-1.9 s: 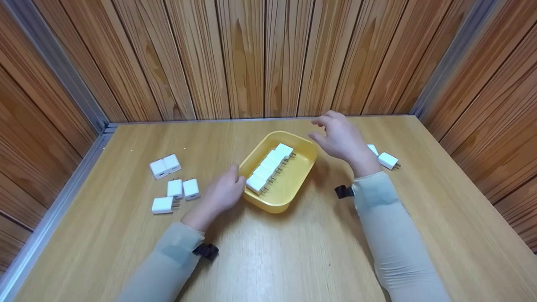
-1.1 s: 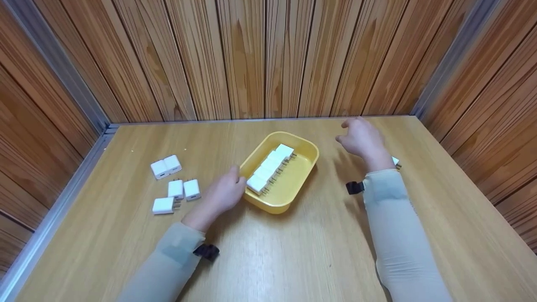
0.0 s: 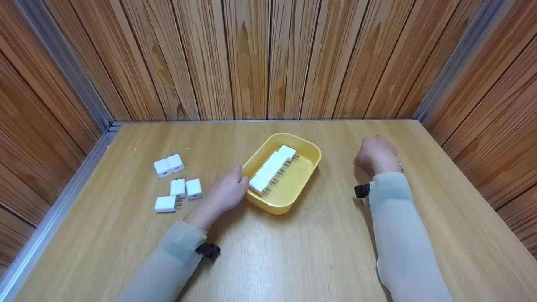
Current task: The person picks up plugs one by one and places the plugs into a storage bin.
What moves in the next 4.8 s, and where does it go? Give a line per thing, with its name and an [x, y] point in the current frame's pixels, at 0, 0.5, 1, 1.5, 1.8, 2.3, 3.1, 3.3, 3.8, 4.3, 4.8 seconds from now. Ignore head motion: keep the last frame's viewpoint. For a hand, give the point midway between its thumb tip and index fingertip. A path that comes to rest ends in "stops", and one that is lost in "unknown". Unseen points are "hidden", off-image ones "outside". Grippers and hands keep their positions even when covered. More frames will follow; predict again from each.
white plug adapter: hidden hidden hidden hidden hidden hidden [349, 137] [345, 135] [332, 133] [313, 137] [295, 148]
right hand: [363, 159] [367, 159] [369, 160] [370, 157] [370, 157] [369, 155] [352, 138] [348, 135] [334, 132] [315, 136] [296, 148]

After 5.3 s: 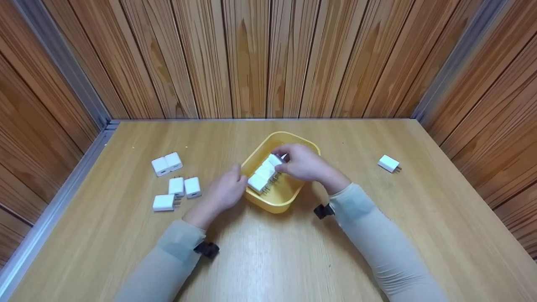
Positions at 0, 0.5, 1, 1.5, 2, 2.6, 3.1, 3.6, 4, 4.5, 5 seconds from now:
white plug adapter: [275, 160] [264, 173] [258, 181] [255, 183] stops
right hand: [277, 162] [266, 174] [259, 183] [257, 187] [255, 188] [253, 190] [259, 192] [259, 191] [259, 191] [259, 191] [260, 184]

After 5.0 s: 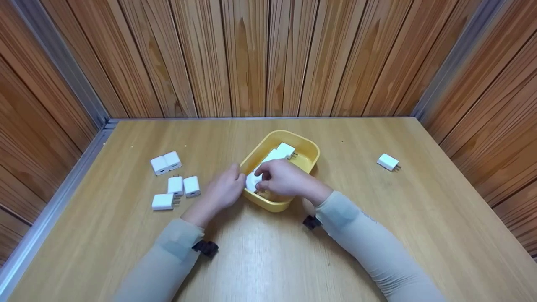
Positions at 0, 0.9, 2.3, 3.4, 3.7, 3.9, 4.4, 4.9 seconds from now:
right hand: [259, 183] [298, 140] [373, 150] [386, 169] [386, 169] [385, 167] stops

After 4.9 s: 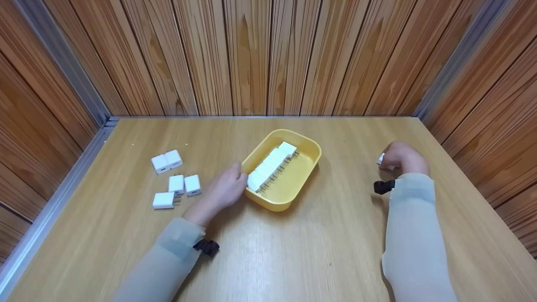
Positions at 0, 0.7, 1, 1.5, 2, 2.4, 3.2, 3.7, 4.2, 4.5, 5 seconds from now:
white plug adapter: [382, 159] [384, 164] [381, 164] [361, 151] [340, 138] [322, 136] [301, 153] [301, 160] [301, 166] [301, 166] hidden
right hand: [385, 165] [377, 160] [375, 160] [365, 152] [340, 137] [321, 137] [303, 155] [302, 161] [302, 168] stops

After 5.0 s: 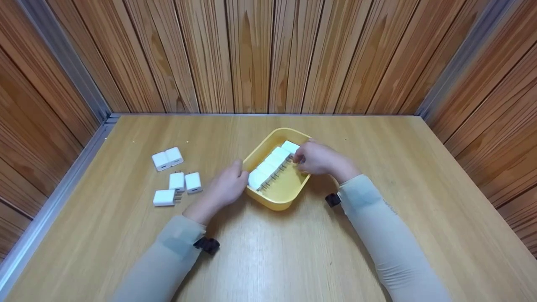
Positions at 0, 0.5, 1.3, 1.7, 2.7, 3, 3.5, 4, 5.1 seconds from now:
right hand: [302, 166] [302, 160] [304, 166] [303, 164] [306, 159] [308, 157] [309, 157] [308, 157] [310, 137]

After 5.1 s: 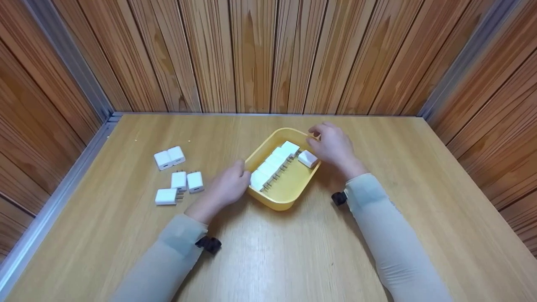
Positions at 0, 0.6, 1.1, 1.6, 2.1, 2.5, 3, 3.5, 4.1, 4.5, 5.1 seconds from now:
left hand: [252, 172] [252, 172] [251, 172] [252, 172] [248, 159] [224, 145] [192, 138] [180, 152] [173, 160] stops

